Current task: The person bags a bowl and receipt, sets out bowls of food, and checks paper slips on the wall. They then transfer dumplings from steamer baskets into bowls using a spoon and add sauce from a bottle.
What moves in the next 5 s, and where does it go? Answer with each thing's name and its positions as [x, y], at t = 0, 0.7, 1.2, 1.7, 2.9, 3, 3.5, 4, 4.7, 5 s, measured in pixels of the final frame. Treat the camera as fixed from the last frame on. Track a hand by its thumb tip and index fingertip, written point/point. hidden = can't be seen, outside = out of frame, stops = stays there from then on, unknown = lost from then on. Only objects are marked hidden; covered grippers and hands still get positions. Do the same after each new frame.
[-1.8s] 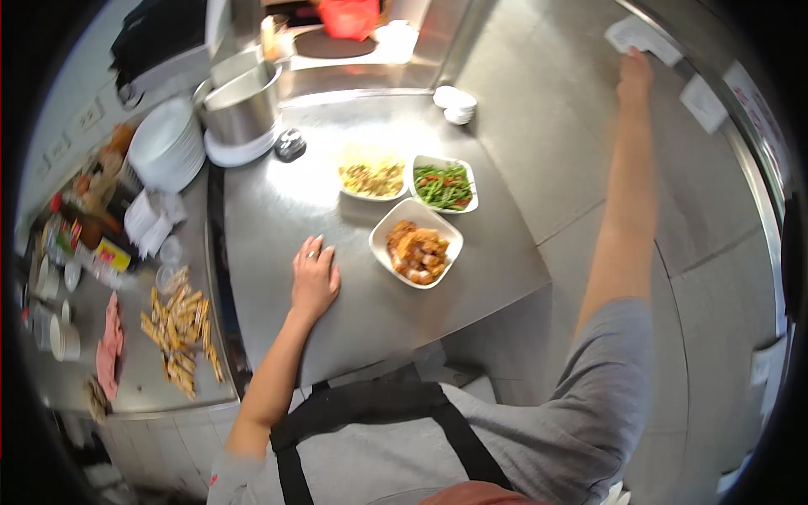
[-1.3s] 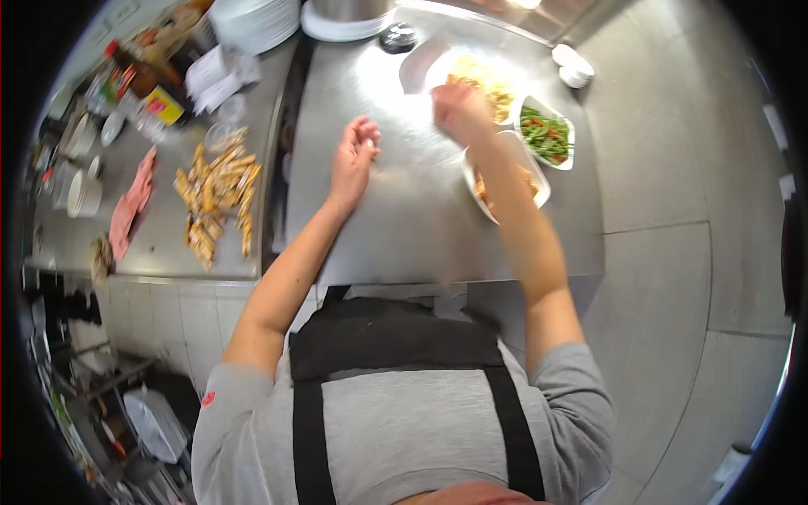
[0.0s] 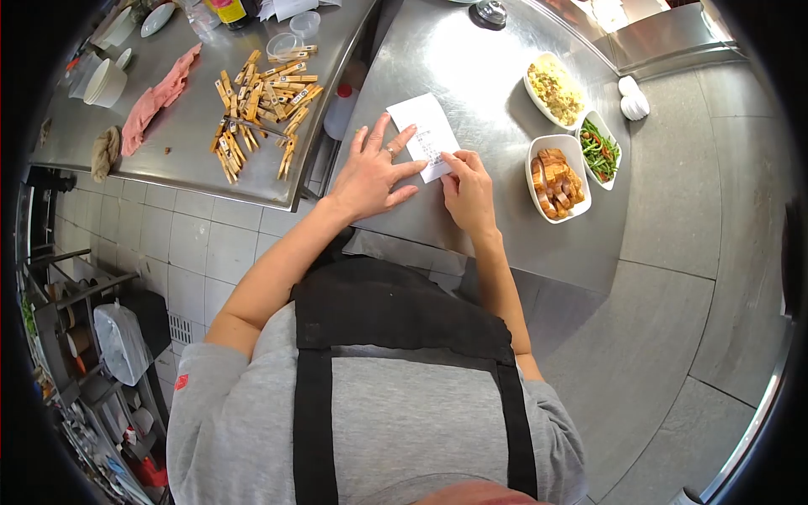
left hand: [412, 189]/[425, 166] [412, 198]/[425, 175] [406, 200]/[425, 175] [413, 200]/[426, 176] [446, 202]/[451, 154] [446, 201]/[451, 154] unknown
right hand: [449, 176]/[445, 156] [464, 180]/[452, 153] [454, 181]/[449, 163] [475, 158]/[478, 151] unknown

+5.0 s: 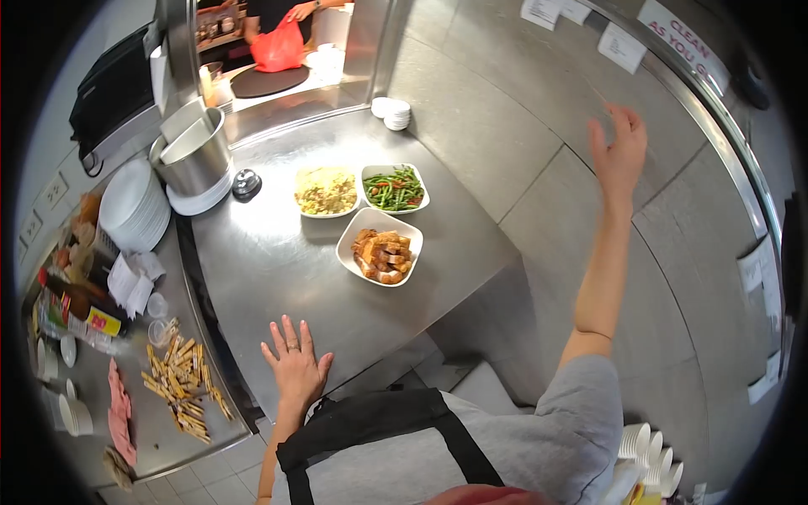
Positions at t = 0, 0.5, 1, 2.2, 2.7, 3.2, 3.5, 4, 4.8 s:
white round plate: [129, 199] [129, 199] [129, 199] [129, 199] [129, 199] [129, 199] [124, 189] [124, 190] [105, 291]
left hand: [330, 356]/[301, 325] [330, 358]/[311, 325] [335, 333]/[310, 303] unknown
right hand: [596, 123]/[608, 106] [653, 237]/[691, 202] [638, 166]/[664, 149] [625, 49]/[626, 36] [608, 110]/[620, 101] [448, 297]/[474, 278] [273, 367]/[279, 342] [296, 350]/[304, 329] [289, 355]/[299, 335]

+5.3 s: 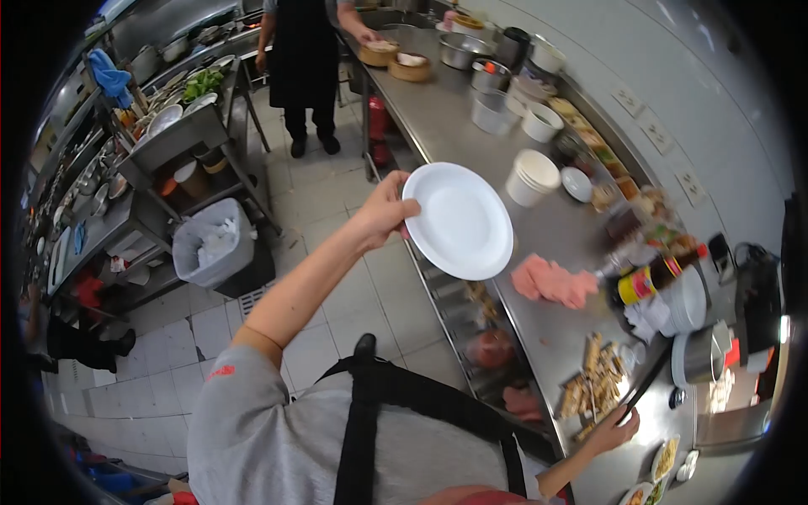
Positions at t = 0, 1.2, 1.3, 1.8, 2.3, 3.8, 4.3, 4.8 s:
white round plate: [457, 221] [479, 140] [486, 142] [499, 152] [508, 159] stops
white paper bowl: hidden hidden hidden [570, 239] [568, 185] [450, 92] [446, 76] [442, 76]
white paper bowl: hidden hidden hidden [580, 237] [578, 170] [543, 138] [472, 96] [472, 96]
stack of white paper bowls: [533, 178] [542, 188] [550, 191] [561, 225] [556, 173] [567, 205] stops
left hand: [420, 208]/[419, 185] [458, 139]/[468, 137] [461, 140]/[474, 139] [477, 149]/[489, 150] [476, 106]/[472, 103] [438, 87]/[441, 80] [427, 90]/[439, 75] [407, 79]/[417, 69]
right hand: [624, 409]/[635, 409] [566, 200]/[572, 205] [572, 207]/[579, 211] [592, 246]/[601, 246] [585, 182]/[589, 185] [569, 155]/[574, 151] [492, 60]/[500, 65] [506, 52]/[510, 54]

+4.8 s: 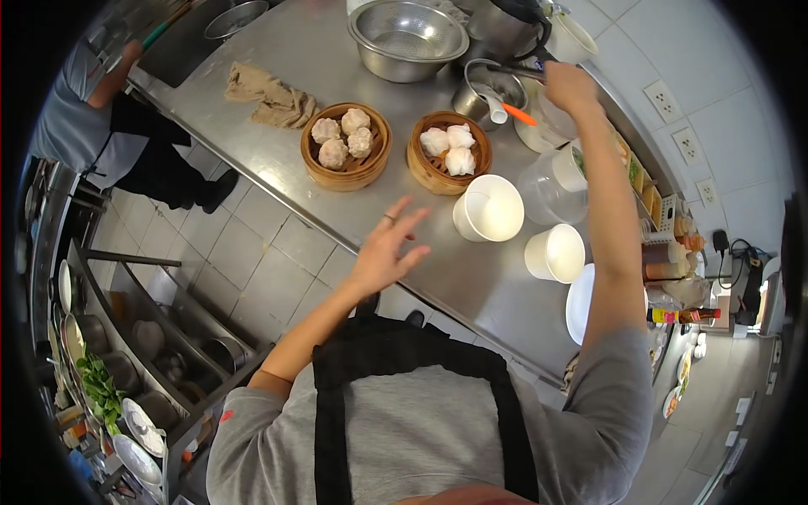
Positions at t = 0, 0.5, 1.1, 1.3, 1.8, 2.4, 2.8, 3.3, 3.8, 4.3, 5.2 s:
white paper bowl: [489, 208] [489, 208] [489, 208] [489, 208] [489, 208] [489, 208] [498, 215] [497, 260] [494, 237] [462, 204] [493, 203]
metal tongs: [518, 71] [403, 137] [382, 148] [401, 137] [502, 93] stops
bamboo steamer basket: [346, 146] [346, 146] [347, 147] [346, 147] [345, 138] [420, 181] [562, 264] [554, 243] [562, 217] [502, 264] [506, 269]
four round dumplings: [342, 138] [342, 138] [342, 138] [342, 138] [339, 127] [420, 169] [567, 257] [540, 235] [486, 233] [451, 198] [483, 199]
left hand: [421, 247]/[424, 209] [300, 191]/[285, 170] [318, 182]/[308, 159] [318, 182]/[309, 157] [321, 176]/[311, 151] [365, 226]/[374, 189] [466, 234]/[476, 213] [472, 262]/[473, 249] [464, 248]/[461, 235] [425, 226]/[419, 217] [458, 226]/[451, 217]
right hand: [550, 82]/[551, 79] [467, 157]/[460, 135] [427, 167]/[431, 148] [438, 155]/[448, 153] [532, 101]/[539, 105] [480, 171]/[466, 187] [601, 283]/[586, 277] [575, 268]/[598, 258] [564, 260]/[605, 244] [531, 281]/[532, 279] [582, 203]/[586, 201]

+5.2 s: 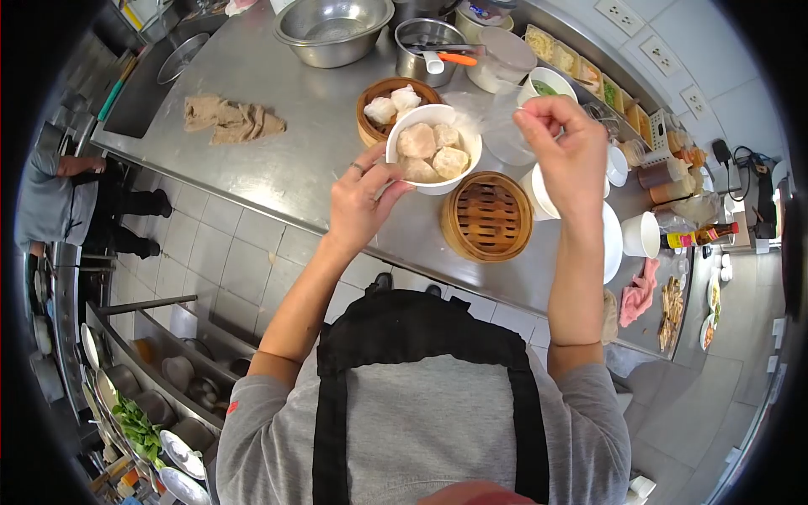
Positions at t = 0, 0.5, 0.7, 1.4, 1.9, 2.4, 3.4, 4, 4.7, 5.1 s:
white paper bowl: [434, 149] [411, 130] [469, 140] [620, 247] [620, 221] [632, 231] [634, 296] [637, 297] [636, 302] [626, 405]
four round dumplings: [432, 150] [424, 133] [492, 145] [645, 258] [643, 236] [651, 244] [647, 301] [648, 306] [654, 316] [639, 415]
clear plastic steamer liner: [490, 116] [488, 209] [496, 216] stops
squeeze bottle of dark sauce: [663, 172] [663, 172] [663, 172] [664, 170] [684, 222] [677, 240] [663, 207] stops
left hand: [407, 183]/[396, 175] [386, 166]/[380, 160] [456, 173]/[446, 166] [626, 273]/[631, 266] [633, 254]/[634, 244] [641, 255]/[643, 246] [634, 310]/[639, 303] [635, 316]/[639, 310] [643, 321]/[649, 317] [636, 385]/[651, 386]
right hand: [522, 118]/[527, 116] [511, 243]/[515, 238] [552, 245]/[556, 241] [653, 164]/[662, 170] [683, 224]/[695, 212] [680, 243]/[687, 227] [660, 309]/[657, 312] [663, 299]/[664, 300] [663, 326]/[654, 326] [635, 431]/[631, 428]

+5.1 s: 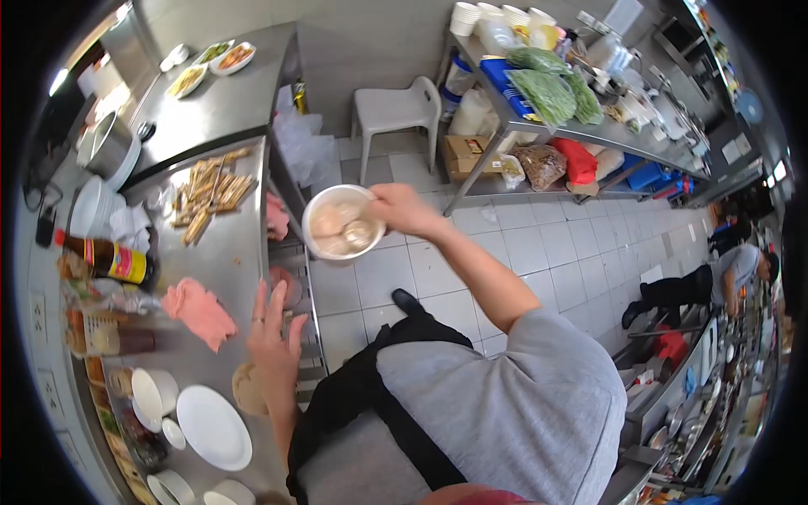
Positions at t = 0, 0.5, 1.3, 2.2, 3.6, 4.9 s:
white paper bowl: [343, 223] [607, 141] hidden hidden hidden hidden
four round dumplings: [342, 227] [608, 140] hidden hidden hidden hidden
left hand: [295, 318]/[279, 289] [376, 279]/[363, 262] [411, 318]/[397, 325] outside unknown
right hand: [373, 207]/[372, 210] [615, 150]/[611, 152] [520, 142]/[518, 142] [288, 277]/[292, 273] unknown

